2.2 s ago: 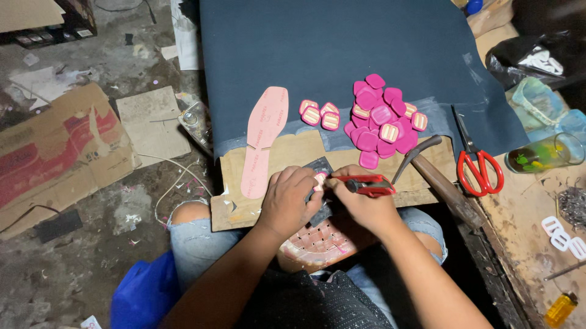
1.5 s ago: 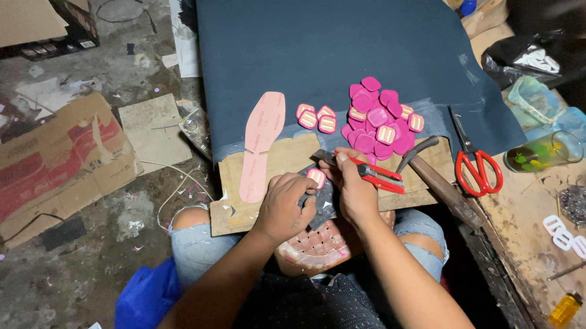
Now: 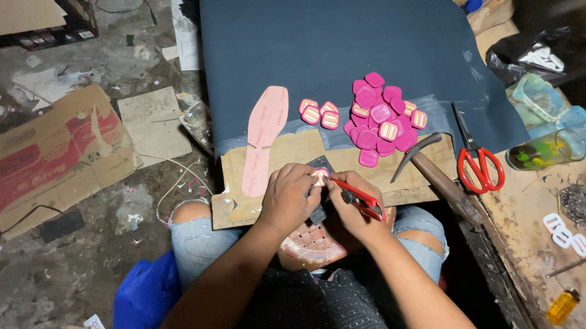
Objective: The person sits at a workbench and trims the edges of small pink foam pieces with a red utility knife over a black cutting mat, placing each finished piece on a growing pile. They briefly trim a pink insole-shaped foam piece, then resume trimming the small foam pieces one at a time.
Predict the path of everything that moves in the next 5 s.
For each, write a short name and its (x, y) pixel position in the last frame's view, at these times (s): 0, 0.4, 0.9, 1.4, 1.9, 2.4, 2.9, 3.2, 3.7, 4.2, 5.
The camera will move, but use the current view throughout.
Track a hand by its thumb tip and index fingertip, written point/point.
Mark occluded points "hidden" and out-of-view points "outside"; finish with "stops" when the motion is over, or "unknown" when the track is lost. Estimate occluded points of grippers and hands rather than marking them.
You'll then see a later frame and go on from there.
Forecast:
red utility knife: (357, 196) (391, 182) (387, 187) (381, 189) (382, 191) (383, 187) (372, 198) (357, 208) (351, 208) (359, 194) (363, 176)
pink foam piece with buckle: (320, 176) (320, 178) (321, 134) (325, 97) stops
pink foam piece with buckle: hidden hidden hidden hidden (316, 159) (322, 189) (316, 188) (315, 188) (315, 188) (316, 186) (312, 184)
pink foam piece with buckle: hidden hidden hidden hidden (328, 156) (312, 160) stops
left hand: (317, 189)/(315, 182) (315, 192)/(315, 179) (312, 137)/(310, 129) (356, 147)/(366, 130) (311, 171)/(308, 163) (308, 191)/(316, 185) (313, 200)/(309, 189) (313, 202)/(309, 189) (314, 202)/(311, 190) (314, 199)/(311, 190) (307, 200)/(309, 174)
right hand: (328, 183)/(331, 180) (366, 168)/(364, 162) (369, 171)/(365, 165) (362, 176)/(359, 169) (362, 176)/(359, 169) (362, 174)/(361, 167) (348, 188)/(349, 177) (333, 197)/(335, 185) (326, 194)/(330, 183) (332, 193)/(331, 188) (341, 164)/(335, 156)

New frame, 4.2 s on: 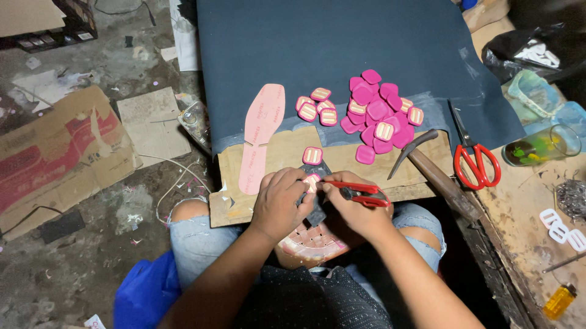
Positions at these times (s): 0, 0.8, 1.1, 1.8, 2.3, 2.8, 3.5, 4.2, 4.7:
red utility knife: (355, 190) (360, 172) (367, 187) (355, 197) (346, 201) (353, 184) (370, 188) stops
pink foam piece with buckle: (312, 183) (309, 180) (311, 181) (312, 177) (311, 176) (312, 175) (317, 208) (313, 138) (311, 110)
left hand: (311, 196)/(308, 186) (304, 196)/(305, 170) (309, 193)/(306, 167) (308, 190)/(308, 183) (308, 189)/(308, 182) (310, 189)/(308, 184) (313, 188)/(313, 182) (315, 129)/(313, 118) (298, 158)/(298, 138)
right hand: (329, 189)/(328, 185) (338, 161)/(332, 153) (346, 174)/(341, 165) (332, 184)/(335, 172) (323, 183)/(328, 173) (326, 179)/(328, 177) (351, 172)/(350, 165) (348, 174)/(348, 166) (346, 175)/(347, 167)

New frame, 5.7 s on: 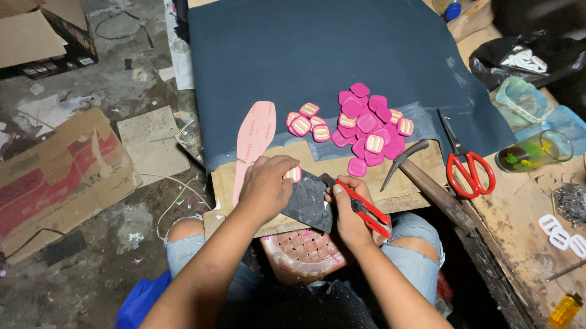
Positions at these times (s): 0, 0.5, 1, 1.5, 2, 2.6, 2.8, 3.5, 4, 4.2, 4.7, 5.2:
red utility knife: (360, 201) (360, 201) (346, 216) (339, 219) (344, 200) (367, 191) (355, 173) (360, 184) (348, 205) (344, 209) (341, 202) (376, 192)
pink foam piece with buckle: (293, 174) (303, 196) (304, 195) (303, 193) (303, 192) (302, 194) (300, 190) (306, 190) stops
left hand: (287, 181)/(294, 165) (303, 197)/(301, 188) (302, 206)/(299, 196) (302, 205)/(301, 195) (302, 204)/(299, 196) (298, 209)/(298, 189) (293, 204)/(297, 189) (301, 205)/(299, 184) (304, 203)/(302, 191) (304, 203)/(302, 190) (305, 202)/(301, 194) (304, 204)/(301, 189)
right hand: (338, 187)/(340, 179) (339, 187)/(341, 179) (321, 203)/(325, 192) (313, 203)/(316, 190) (315, 197)/(317, 195) (343, 177)/(337, 170) (332, 163)/(325, 159) (336, 170)/(330, 165) (324, 195)/(327, 182) (319, 197)/(323, 185) (314, 193)/(317, 187) (351, 178)/(352, 171)

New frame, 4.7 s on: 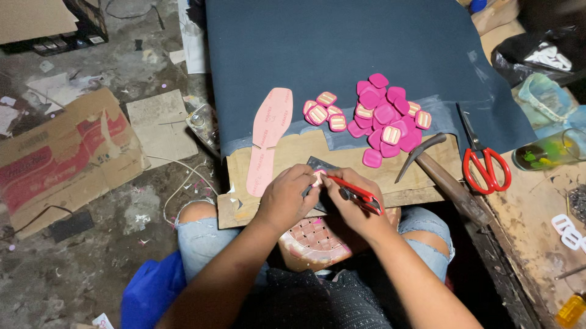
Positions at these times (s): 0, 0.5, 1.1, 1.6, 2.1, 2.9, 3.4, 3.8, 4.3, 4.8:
red utility knife: (353, 192) (388, 184) (380, 187) (375, 191) (375, 187) (363, 205) (361, 207) (364, 197) (357, 219) (343, 225)
pink foam piece with buckle: (319, 177) (320, 179) (326, 119) (334, 119) (341, 119) stops
pink foam piece with buckle: (363, 111) (363, 111) (363, 111) (367, 113) (333, 150) (325, 185) (326, 185) stops
left hand: (317, 191)/(313, 182) (316, 192)/(314, 177) (323, 125)/(316, 110) (365, 119)/(359, 101) (330, 151)/(330, 142) (323, 197)/(319, 186) stops
right hand: (327, 182)/(329, 177) (364, 169)/(364, 162) (359, 172)/(359, 164) (355, 175)/(355, 167) (355, 171)/(355, 163) (340, 191)/(343, 178) (336, 192)/(340, 181) (337, 190)/(338, 187) (333, 202)/(340, 188) (324, 199)/(328, 188)

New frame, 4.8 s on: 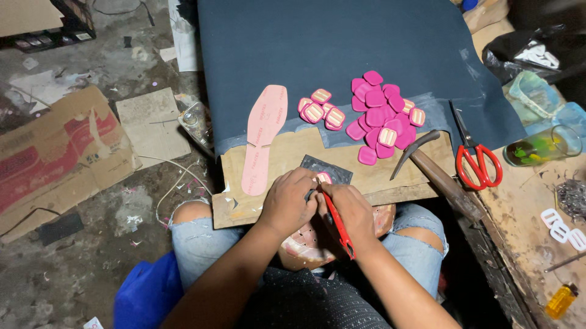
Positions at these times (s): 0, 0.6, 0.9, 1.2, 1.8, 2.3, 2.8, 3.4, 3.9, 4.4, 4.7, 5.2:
red utility knife: (338, 222) (391, 183) (401, 186) (395, 187) (392, 190) (380, 195) (347, 215) (354, 194) (369, 197) (363, 199) (363, 190) (403, 185)
pink foam piece with buckle: (323, 179) (322, 182) (321, 181) (335, 115) stops
left hand: (314, 195)/(313, 187) (318, 193)/(315, 182) (315, 185)/(312, 175) (330, 118)/(328, 107) (335, 140)/(335, 133) (317, 194)/(315, 183) (319, 195)/(314, 184) (319, 194)/(317, 183) (321, 194)/(316, 187) (321, 194)/(316, 185) (321, 192)/(316, 184) (320, 194)/(316, 191)
right hand: (319, 197)/(322, 186) (364, 171)/(365, 165) (380, 171)/(377, 164) (375, 173)/(372, 166) (371, 177)/(367, 169) (355, 181)/(356, 171) (325, 196)/(328, 184) (329, 192)/(331, 182) (343, 187)/(345, 176) (334, 189)/(336, 178) (333, 186)/(336, 182) (379, 169)/(381, 160)

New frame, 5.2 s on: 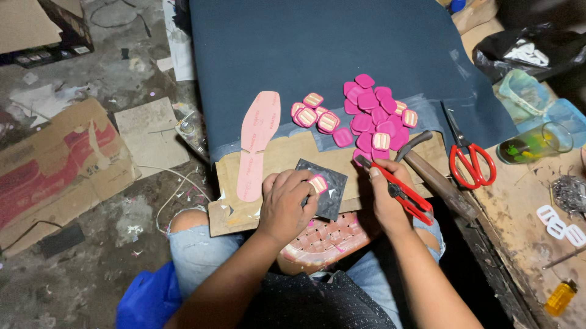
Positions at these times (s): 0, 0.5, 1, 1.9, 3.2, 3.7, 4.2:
red utility knife: (397, 186) (385, 194) (383, 197) (357, 209) (343, 230) (335, 233) (335, 197)
pink foam piece with buckle: (318, 185) (322, 120) (319, 125) (314, 134) stops
pink foam piece with buckle: (342, 137) (342, 137) (340, 145) (316, 191) (319, 189) stops
left hand: (315, 197)/(310, 195) (317, 123)/(319, 114) (335, 151)/(334, 145) (311, 204)/(309, 192) (314, 203)/(311, 196) (312, 203)/(311, 195) (309, 206)/(311, 195)
right hand: (373, 170)/(375, 161) (366, 180)/(369, 169) (363, 181)/(366, 171) (332, 197)/(334, 185) (322, 210)/(328, 195) (316, 207)/(321, 196) (317, 198)/(328, 189)

